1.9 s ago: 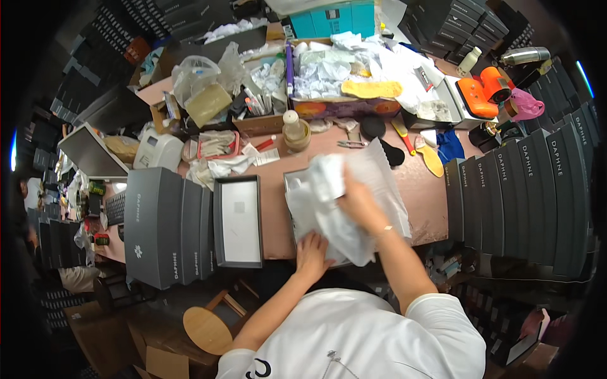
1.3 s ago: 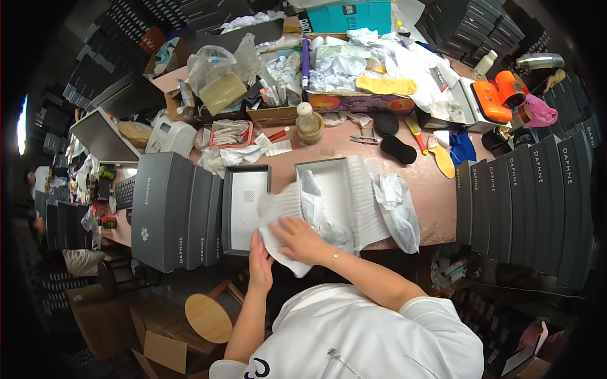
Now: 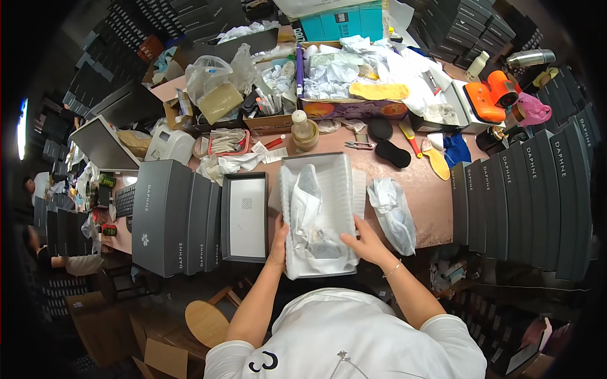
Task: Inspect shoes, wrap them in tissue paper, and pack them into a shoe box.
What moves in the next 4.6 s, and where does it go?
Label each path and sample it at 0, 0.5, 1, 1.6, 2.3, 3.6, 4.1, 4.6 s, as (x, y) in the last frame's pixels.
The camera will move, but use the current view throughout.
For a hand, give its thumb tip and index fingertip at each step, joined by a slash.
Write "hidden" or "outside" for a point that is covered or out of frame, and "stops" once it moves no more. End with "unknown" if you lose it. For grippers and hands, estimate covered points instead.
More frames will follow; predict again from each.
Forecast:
black pointed high-heel shoe: hidden hidden hidden (376, 225) (322, 245) (312, 255) (279, 238) (292, 249)
white tissue shoe bag: (311, 213) (301, 212) (287, 228) (278, 210) (298, 207) stops
white ribbed foam sheet: (327, 213) (317, 204) stops
left hand: (288, 225)/(288, 211) (290, 223)/(278, 212) (261, 216)/(271, 206) (216, 195)/(232, 186) (297, 232)/(330, 233) (288, 251)/(313, 244) (259, 235)/(289, 232) (268, 242)/(297, 239)
right hand: (346, 231)/(347, 214) (313, 231)/(321, 210) (298, 243)/(293, 230) (388, 223)/(386, 216) (325, 239)/(318, 225) (310, 253)/(302, 215) (316, 218)/(315, 195) (290, 241)/(288, 237)

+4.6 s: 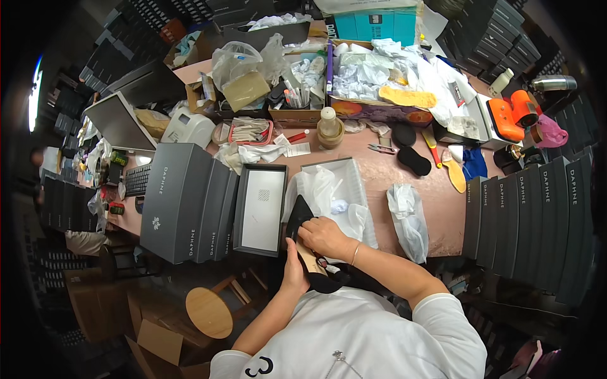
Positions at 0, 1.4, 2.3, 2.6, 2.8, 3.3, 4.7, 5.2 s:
black pointed high-heel shoe: (307, 246) (295, 231) (312, 275) (306, 282) (303, 274) (313, 272) (309, 244) (309, 229)
white shoe toe insert: hidden (341, 197) (341, 197) (341, 197) (341, 197) (341, 197) (306, 236) (306, 222)
left hand: (285, 237)/(313, 237) (268, 227)/(296, 218) (280, 223)/(287, 222) (269, 225)/(278, 224) (272, 224)/(284, 220) (281, 217)/(294, 219) (305, 242)/(312, 240) (303, 228)/(308, 225)
right hand: (306, 238)/(304, 234) (321, 231)/(316, 215) (281, 268)/(290, 246) (271, 274)/(289, 258) (304, 280)/(299, 267) (293, 246)/(292, 235) (334, 213)/(337, 196) (339, 190)/(337, 186)

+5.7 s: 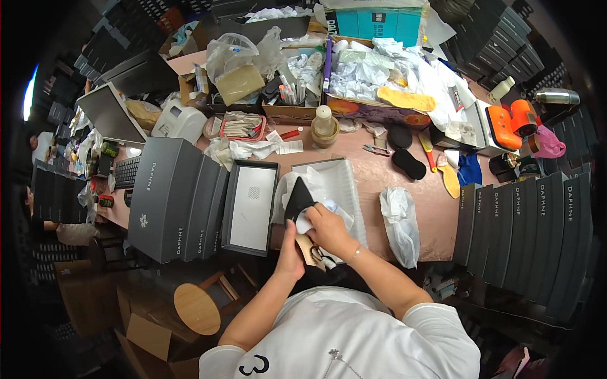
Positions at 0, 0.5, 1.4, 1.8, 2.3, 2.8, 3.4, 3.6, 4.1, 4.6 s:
black pointed high-heel shoe: (308, 233) (296, 244) (315, 251) (343, 240) (335, 233) stops
black pointed high-heel shoe: hidden hidden hidden hidden hidden (229, 203) (363, 209) (347, 203) (296, 238) (299, 246)
white tissue shoe bag: (399, 225) (399, 225) (399, 225) (399, 225) (355, 208) (264, 221) (280, 209) (270, 202) (252, 202) (252, 202)
crumpled paper wad: (305, 221) (294, 229) (313, 231) (331, 219) hidden hidden hidden hidden hidden hidden
crumpled paper wad: hidden hidden hidden hidden hidden hidden hidden (334, 193) (297, 238) (327, 172)
left hand: (289, 220)/(303, 218) (288, 235)/(303, 238) (300, 237)/(319, 240) (316, 225)/(328, 228) (339, 244)/(342, 231) (272, 237)/(289, 222) (218, 203)/(226, 207) (228, 203)/(226, 198) (266, 225)/(296, 221) (275, 228)/(309, 234)
right hand: (312, 226)/(307, 209) (305, 229)/(296, 205) (313, 236)/(321, 216) (337, 234)/(350, 195) (355, 251)/(370, 224) (310, 279)/(315, 270) (369, 206)/(366, 197) (364, 217)/(368, 203) (300, 252)/(302, 228) (295, 233)/(296, 227)

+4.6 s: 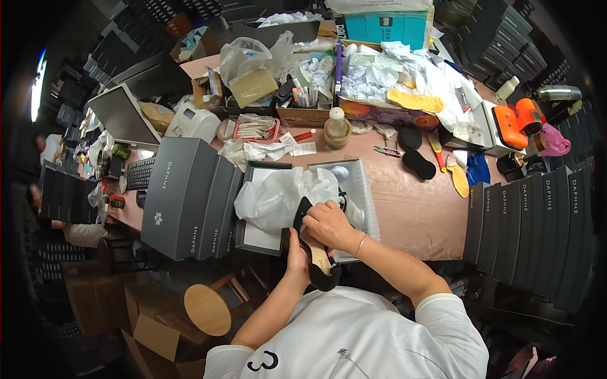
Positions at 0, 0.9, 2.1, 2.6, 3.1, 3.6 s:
black pointed high-heel shoe: (314, 244) (293, 232) (321, 273) (317, 273) (319, 269) (312, 252)
white shoe toe insert: hidden (331, 201) (350, 209) (350, 209) (350, 209) hidden
left hand: (290, 227)/(324, 233) (272, 223)/(301, 224) (297, 223)/(302, 223) (287, 225)/(292, 223) (294, 228)/(302, 222) (290, 233)/(321, 231)
right hand: (310, 231)/(311, 225) (328, 223)/(330, 207) (311, 263)/(305, 244) (293, 251)/(289, 229) (331, 269)/(324, 259) (348, 219)/(346, 193)

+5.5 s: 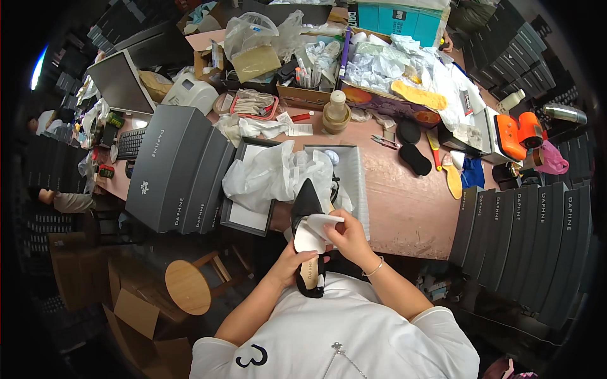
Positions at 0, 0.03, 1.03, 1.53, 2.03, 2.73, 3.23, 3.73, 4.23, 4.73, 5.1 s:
black pointed high-heel shoe: (335, 197) (335, 197) (335, 197) (335, 197) (335, 197) (335, 197) (335, 197) (335, 197) (337, 217) (386, 198) (374, 248)
black pointed high-heel shoe: (308, 237) (308, 238) (309, 241) (308, 242) (290, 217) (327, 239) (337, 239) (396, 212) (379, 204) (415, 211) (391, 243)
crumpled paper wad: (331, 157) (331, 157) (331, 157) (331, 157) (332, 176) (325, 227) (340, 230) (404, 197) (385, 196) hidden hidden
white shoe toe insert: (308, 239) (308, 239) (307, 228) (298, 216) (288, 203) hidden hidden hidden hidden hidden hidden
small white foam pad: (325, 222) (327, 220) (324, 251) (299, 225) hidden hidden hidden hidden hidden hidden hidden
left hand: (315, 248)/(319, 230) (315, 246)/(319, 230) (309, 241)/(318, 239) (291, 233)/(315, 234) (277, 208)/(306, 216) (310, 230)/(326, 228) (317, 233)/(346, 235) (336, 202)/(339, 199) (317, 214)/(324, 209) (368, 209)/(370, 202) (362, 251)/(368, 248)
right hand: (325, 229)/(327, 222) (326, 228)/(328, 222) (324, 248)/(327, 239) (307, 216)/(297, 184) (332, 189)/(331, 174) (322, 238)/(328, 228) (335, 230)/(350, 208) (399, 201)/(414, 182) (377, 220)/(372, 205) (405, 226)/(397, 220) (390, 246)/(377, 244)

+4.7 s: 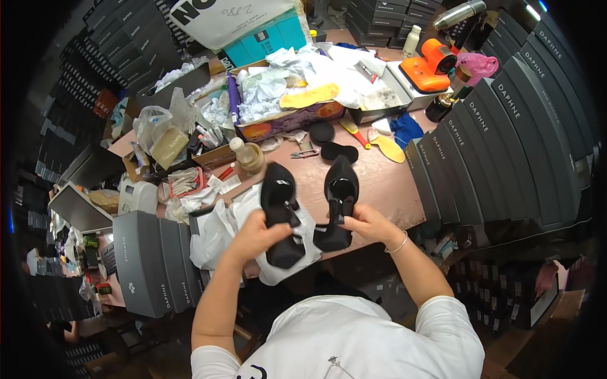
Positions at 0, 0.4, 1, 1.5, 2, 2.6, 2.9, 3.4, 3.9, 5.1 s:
black pointed high-heel shoe: (281, 214) (299, 259) (283, 250) (272, 246) (284, 289) (241, 276) (240, 284) (200, 253) (199, 274) (282, 246)
black pointed high-heel shoe: (339, 204) (331, 243) (316, 237) (341, 193) (335, 206) stops
white tissue shoe bag: (212, 237) (212, 237) (212, 237) (212, 237) (212, 237) (216, 244) (223, 249) (202, 242) (218, 258) (301, 233)
left hand: (290, 226)/(292, 218) (309, 263)/(315, 257) (270, 226)/(298, 244) (262, 223)/(291, 239) (271, 277)/(263, 263) (213, 256)/(207, 242) (223, 281)/(215, 266) (256, 283)/(250, 271) (199, 284)/(203, 277) (297, 275)/(283, 252)
right hand: (338, 221)/(331, 219) (333, 246)/(324, 249) (328, 210)/(305, 228) (332, 198)/(337, 193) (310, 295)/(282, 285) (273, 272)/(254, 261) (268, 272)/(249, 263) (233, 266)/(225, 263) (224, 277)/(211, 257) (309, 237)/(301, 231)

